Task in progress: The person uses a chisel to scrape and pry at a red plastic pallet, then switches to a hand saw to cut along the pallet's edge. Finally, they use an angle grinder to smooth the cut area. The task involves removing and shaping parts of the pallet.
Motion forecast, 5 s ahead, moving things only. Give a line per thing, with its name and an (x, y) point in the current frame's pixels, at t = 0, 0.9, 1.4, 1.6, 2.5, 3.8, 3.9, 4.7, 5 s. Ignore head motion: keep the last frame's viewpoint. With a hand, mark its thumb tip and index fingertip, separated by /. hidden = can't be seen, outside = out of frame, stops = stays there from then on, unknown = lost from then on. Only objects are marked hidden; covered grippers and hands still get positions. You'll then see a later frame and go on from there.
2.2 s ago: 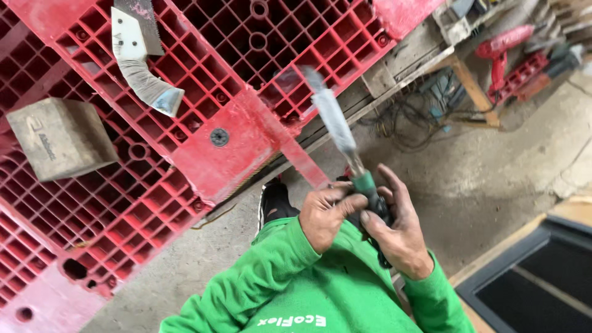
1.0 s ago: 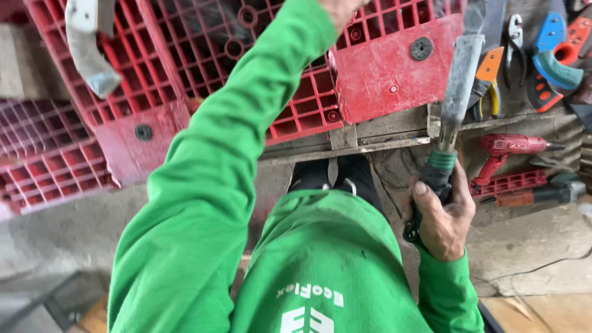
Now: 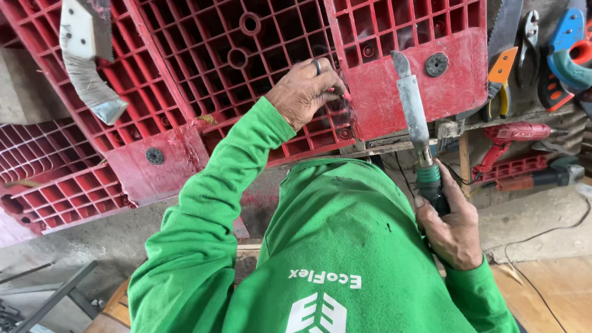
green-handled chisel-tip soldering iron: (421, 143) (426, 140) (458, 146) (448, 150) (429, 148) (429, 140) (429, 139) (415, 133) (434, 139)
small jagged red plastic scrap: (340, 93) (345, 75) (347, 66) (357, 59) (344, 51) (346, 57) (343, 57) (325, 4) (358, 18)
left hand: (339, 101)/(340, 92) (333, 70)/(336, 65) (343, 48)/(349, 36) (354, 32)/(353, 33) (336, 32)/(340, 29) (338, 45)/(348, 41) (338, 52)/(346, 45) (332, 22)/(330, 12) (357, 41)/(362, 4)
right hand: (421, 204)/(438, 167) (417, 195)/(434, 160) (431, 196)/(445, 166) (430, 198)/(442, 170) (409, 195)/(422, 168) (407, 191)/(427, 160) (407, 191)/(426, 161) (403, 194)/(425, 162) (407, 189)/(429, 158)

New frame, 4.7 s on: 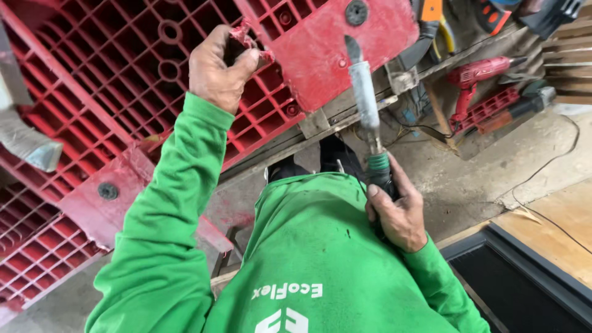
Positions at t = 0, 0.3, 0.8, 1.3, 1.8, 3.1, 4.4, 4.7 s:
green-handled chisel-tip soldering iron: (372, 134) (395, 137) (375, 145) (362, 143) (438, 130) outside (329, 194) (329, 194)
orange-handled hand saw: (432, 8) (432, 8) (432, 8) (432, 8) (432, 8) (432, 8) (242, 239) (223, 239)
small jagged red plastic scrap: (249, 40) (288, 42) (255, 102) (257, 131) (262, 92) (318, 93) (280, 214) hidden
left hand: (261, 53)/(255, 46) (290, 64)/(285, 30) (256, 99)/(240, 82) (268, 131)/(255, 110) (266, 87)/(258, 90) (354, 99)/(305, 79) (159, 231)/(176, 224) (157, 223)/(166, 211)
right hand: (377, 196)/(390, 159) (377, 192)/(391, 154) (376, 193)/(386, 156) (386, 193)/(388, 152) (414, 169)/(417, 149) outside (284, 244)/(262, 229) (263, 243)/(232, 228)

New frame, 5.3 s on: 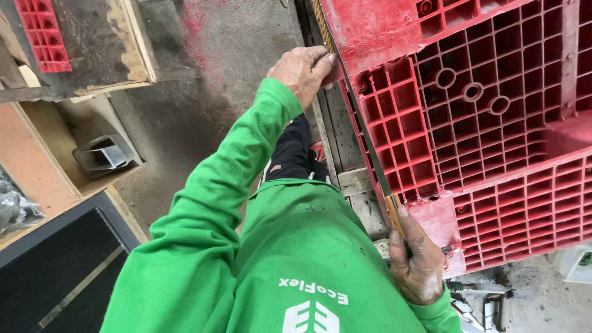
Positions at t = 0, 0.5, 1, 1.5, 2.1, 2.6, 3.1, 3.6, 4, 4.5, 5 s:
orange-handled hand saw: (392, 203) (373, 161) (370, 139) (374, 156) (347, 76) (347, 74) (342, 68) (349, 71) (352, 58) (353, 54) (358, 59)
flat red plastic strip: (331, 79) (325, 74) (321, 68) (320, 72) (315, 64) (318, 63) (316, 56) (317, 50) (323, 42) (321, 34) (325, 32)
left hand: (330, 56)/(328, 70) (331, 62)/(325, 68) (325, 65)/(317, 67) (326, 63)/(320, 62) (323, 60)/(320, 56) (319, 59)/(320, 56) (315, 51)/(315, 47) (321, 46)/(323, 39) (325, 44)/(324, 40) (327, 36)/(328, 29) (325, 30)/(328, 26)
right hand: (396, 233)/(404, 206) (375, 186)/(381, 156) (367, 151)/(369, 119) (373, 171)/(376, 139) (353, 119)/(356, 85) (353, 116)/(358, 81) (352, 116)/(353, 81) (355, 115)/(360, 78) (359, 104)/(364, 65) (361, 102)/(364, 64) (364, 109)/(371, 68)

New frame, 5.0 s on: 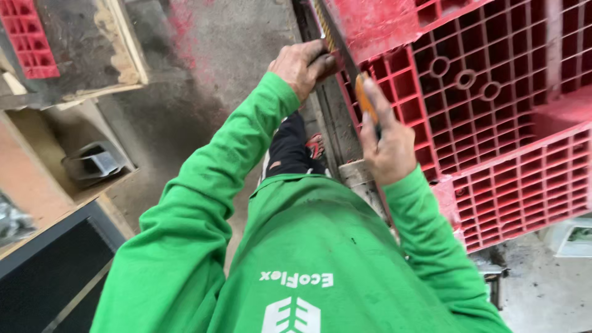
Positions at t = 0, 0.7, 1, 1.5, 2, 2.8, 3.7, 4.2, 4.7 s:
orange-handled hand saw: (362, 84) (370, 100) (366, 126) (498, 240) (429, 229) (421, 227) (418, 222) (414, 209) (420, 225)
flat red plastic strip: (334, 65) (332, 65) (310, 70) (271, 175) (344, 140) (318, 130) (311, 121) (315, 119) (309, 111)
left hand: (330, 56)/(333, 52) (331, 61)/(331, 55) (310, 67)/(308, 64) (268, 169)/(263, 150) (340, 141)/(335, 132) (322, 122)/(321, 112) (318, 112)/(317, 103) (317, 117)/(320, 100) (310, 109)/(309, 97)
right hand: (369, 134)/(376, 98) (380, 142)/(384, 105) (377, 161)/(380, 130) (464, 253)/(501, 236) (393, 240)/(423, 239) (383, 232)/(413, 235) (380, 227)/(410, 229) (377, 223)/(405, 225) (382, 230)/(414, 229)

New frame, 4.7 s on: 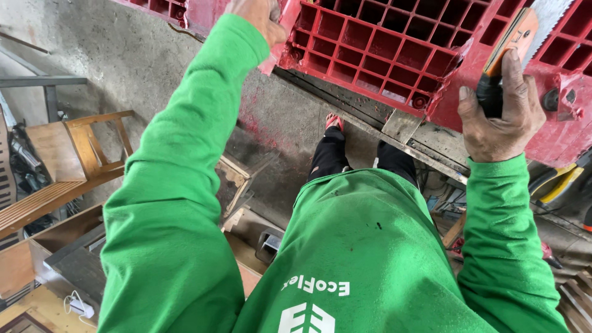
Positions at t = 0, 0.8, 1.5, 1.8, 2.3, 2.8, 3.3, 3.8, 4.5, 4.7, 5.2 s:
orange-handled hand saw: (519, 31) (514, 28) (498, 24) (495, 31) (497, 34) (490, 64) (459, 123) (462, 120) (447, 116) (458, 113) (557, 83)
flat red plastic strip: (281, 35) (281, 32) (279, 22) (285, 26) (283, 25) (318, 8) (352, 6) (367, 9) (362, 16) (367, 14) (365, 2)
left hand: (280, 33)/(272, 23) (274, 34)/(269, 18) (277, 22)/(271, 13) (281, 27)/(273, 15) (280, 33)/(269, 26) (314, 19)/(302, 5) (331, 44)/(321, 46) (357, 63)/(341, 51) (355, 66)/(343, 47) (355, 69)/(344, 44) (351, 49)/(342, 28)
right hand: (460, 89)/(513, 45) (458, 88)/(503, 53) (450, 92)/(495, 51) (445, 94)/(484, 53) (456, 93)/(503, 51) (473, 116)/(503, 83) (444, 171)/(473, 132) (453, 171)/(473, 129) (448, 162)/(469, 123) (451, 160)/(476, 121) (493, 139)/(556, 112)

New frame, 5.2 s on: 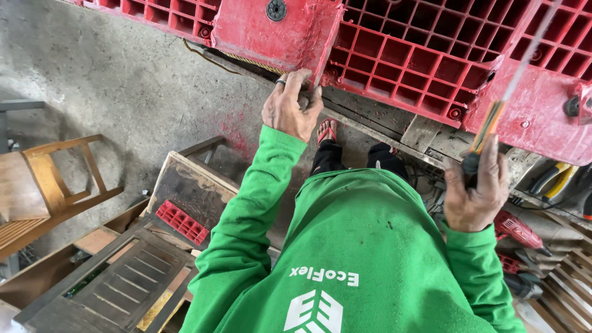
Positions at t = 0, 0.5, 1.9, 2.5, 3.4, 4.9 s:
orange-handled hand saw: (492, 116) (507, 84) (487, 73) (491, 69) (484, 64) (486, 61)
flat red plastic strip: (327, 48) (306, 46) (306, 39) (303, 40) (301, 36) (304, 56)
left hand: (318, 89)/(308, 72) (295, 83)/(291, 68) (295, 77)/(290, 60) (289, 63)/(284, 66) (295, 70)/(284, 72) (292, 69)/(308, 73)
right hand: (448, 162)/(493, 141) (472, 131)/(506, 107) (456, 128)/(482, 86) (458, 124)/(488, 81) (454, 120)/(481, 78) (449, 121)/(477, 79)

